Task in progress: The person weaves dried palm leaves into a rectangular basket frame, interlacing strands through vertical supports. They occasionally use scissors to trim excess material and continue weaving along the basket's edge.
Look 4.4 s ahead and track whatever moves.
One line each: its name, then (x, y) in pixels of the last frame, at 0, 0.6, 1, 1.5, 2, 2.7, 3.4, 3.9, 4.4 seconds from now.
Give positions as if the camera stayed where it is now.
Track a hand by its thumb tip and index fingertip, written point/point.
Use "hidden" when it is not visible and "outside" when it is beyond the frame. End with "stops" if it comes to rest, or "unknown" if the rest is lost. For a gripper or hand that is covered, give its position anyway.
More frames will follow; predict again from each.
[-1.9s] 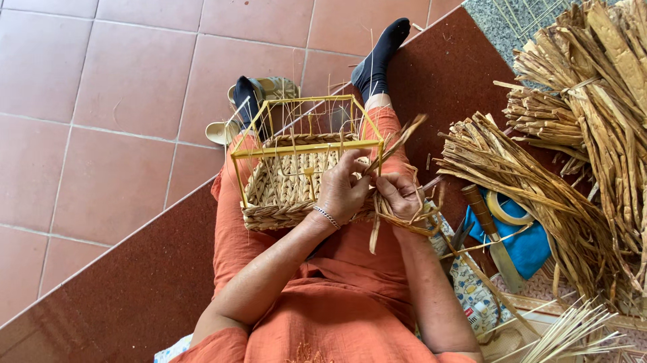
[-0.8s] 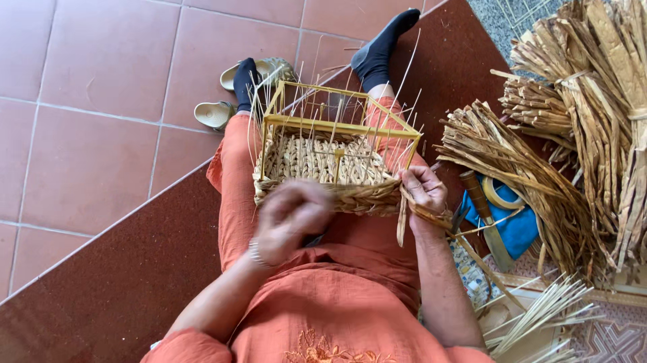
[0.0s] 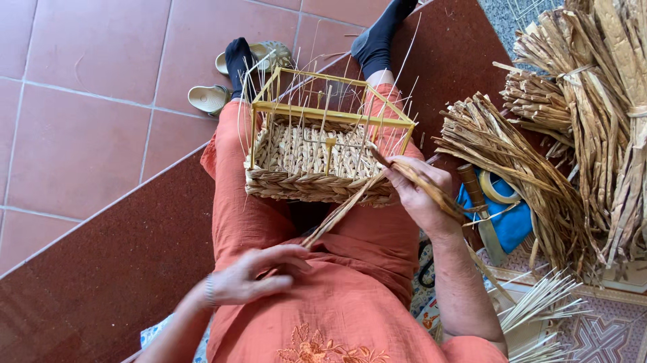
brown dried leaf strand: (425, 186) (421, 194) (419, 187) (411, 157) (350, 114) (345, 170) (300, 198) (263, 168) (247, 154)
left hand: (293, 282)/(311, 249) (367, 168)/(368, 162) (371, 201)/(369, 198) (364, 191)/(395, 162) (354, 206)/(375, 180) (375, 189)/(406, 161) (245, 208)/(238, 207) (351, 206)/(349, 189) (325, 178)/(324, 171)
right hand: (386, 170)/(391, 161) (388, 181)/(382, 169) (382, 173)/(384, 161) (378, 181)/(381, 175) (375, 185)/(376, 181) (379, 185)/(386, 186) (377, 177)/(383, 175) (369, 165)/(366, 163) (361, 183)/(359, 171)

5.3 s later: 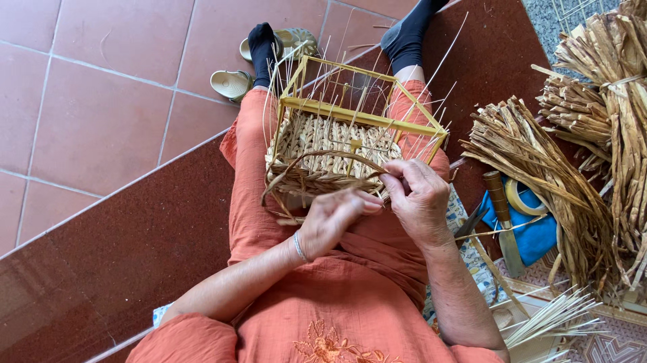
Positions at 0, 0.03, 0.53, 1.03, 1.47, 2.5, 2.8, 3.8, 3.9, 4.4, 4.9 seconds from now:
brown dried leaf strand: (321, 153) (322, 153) (346, 180) (347, 172) (351, 168) (314, 161) (314, 163) (313, 169) (311, 170) (313, 159) (315, 138)
pale dried leaf strand: hidden hidden hidden hidden hidden (135, 220) (233, 185) (269, 190) (268, 191) (294, 189) (273, 195)
left hand: (362, 206)/(375, 205) (363, 211)/(373, 201) (327, 187)/(334, 173) (300, 169)/(283, 173) (301, 163)/(292, 166) (34, 176)/(24, 162) (331, 185)/(327, 167) (346, 199)/(346, 194) (339, 193)/(342, 191) (289, 159)/(268, 156) (347, 244)/(360, 225)
right hand: (384, 174)/(388, 166) (383, 175)/(385, 168) (379, 170)/(387, 172) (491, 170)/(494, 169) (512, 169)/(514, 171) (397, 165)/(401, 150) (380, 171)/(384, 167) (379, 163)/(365, 153) (379, 182)/(367, 164) (369, 191)/(364, 173) (368, 174)/(372, 160)

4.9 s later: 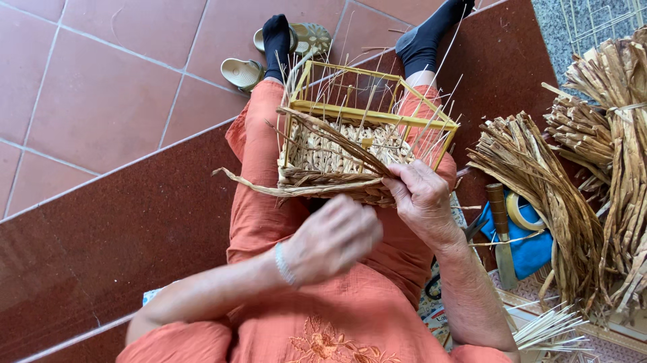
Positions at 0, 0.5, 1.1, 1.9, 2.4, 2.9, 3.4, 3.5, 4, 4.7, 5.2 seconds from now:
brown dried leaf strand: (336, 138) (341, 142) (327, 135) (315, 172) (308, 164) hidden hidden hidden hidden hidden hidden
pale dried leaf strand: (288, 192) (282, 198) (279, 208) (310, 203) (264, 199) (301, 157) (338, 115) (332, 105) (326, 129) (308, 176) (344, 229)
left hand: (362, 249)/(378, 231) (373, 164)/(370, 162) (379, 216)/(386, 203) (290, 182)/(278, 179) (338, 196)/(339, 184) (322, 186)/(337, 159) (349, 176)/(347, 172) (355, 179)/(350, 174) (354, 171)/(362, 161) (357, 168)/(353, 160) (343, 184)/(340, 181)
right hand: (385, 180)/(391, 167) (394, 183)/(393, 170) (382, 172)/(385, 164) (378, 162)/(399, 144) (374, 172)/(367, 163) (360, 177)/(366, 170) (370, 165)/(390, 155) (371, 164)/(381, 158) (351, 173)/(367, 169) (377, 159)/(382, 150) (382, 174)/(378, 169)

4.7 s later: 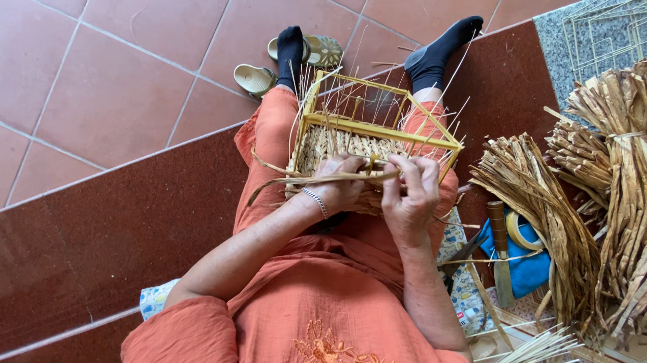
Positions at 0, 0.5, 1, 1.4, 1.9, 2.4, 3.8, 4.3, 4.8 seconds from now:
pale dried leaf strand: (318, 178) (351, 233) (452, 204) (413, 210) (419, 196) hidden hidden hidden hidden
left hand: (365, 174)/(362, 167) (352, 189)/(349, 186) (352, 194)/(352, 171) (327, 182)/(318, 189) (314, 187)/(321, 174) (205, 127)/(235, 136) (333, 190)/(338, 170) (338, 185)/(343, 177) (347, 157)/(344, 152)
right hand: (387, 167)/(393, 158) (392, 182)/(388, 176) (390, 226)/(426, 190) (373, 215)/(377, 183) (373, 215)/(395, 180) (378, 212)/(409, 176) (361, 176)/(368, 169) (363, 177)/(364, 167) (368, 180)/(369, 171)

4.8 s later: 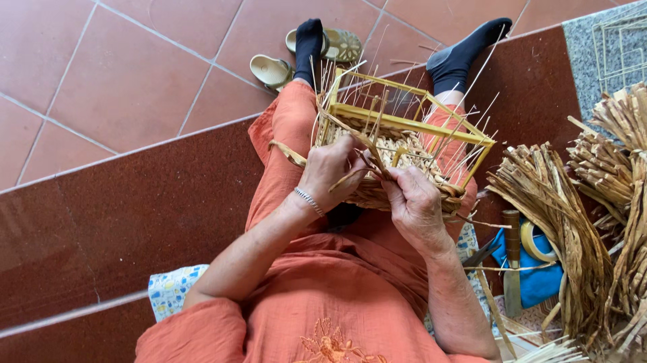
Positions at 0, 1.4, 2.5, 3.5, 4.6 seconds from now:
left hand: (365, 157)/(361, 151) (331, 168)/(349, 138) (328, 183)/(335, 168) (317, 175)/(340, 179) (322, 190)/(325, 178)
right hand: (385, 181)/(386, 172) (371, 185)/(368, 177) (360, 185)/(357, 169) (357, 166)/(359, 162) (353, 190)/(342, 166)

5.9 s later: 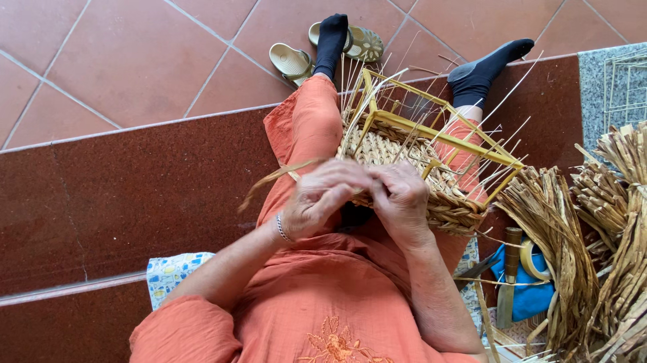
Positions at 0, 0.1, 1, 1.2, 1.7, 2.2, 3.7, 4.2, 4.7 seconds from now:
rectangular woven basket with yellow frame: (420, 154) (418, 155) (411, 161) (408, 158) (409, 160) (406, 160) (427, 157) (412, 150) (419, 152)
long dried leaf strand: hidden hidden hidden hidden hidden hidden (183, 160) (219, 132) (302, 146)
left hand: (349, 190)/(364, 180) (351, 192)/(354, 155) (339, 162)/(336, 163) (335, 160)/(333, 163) (334, 160)/(332, 162) (330, 162)/(329, 162) (22, 111)/(50, 100) (333, 167)/(346, 152) (372, 178)/(371, 172)
right hand: (370, 176)/(369, 167) (367, 182)/(364, 171) (539, 242)/(544, 240) (534, 244)/(548, 238) (537, 236)/(546, 242) (526, 222)/(527, 224) (393, 188)/(396, 178) (379, 171)/(384, 168) (383, 171)/(389, 169)

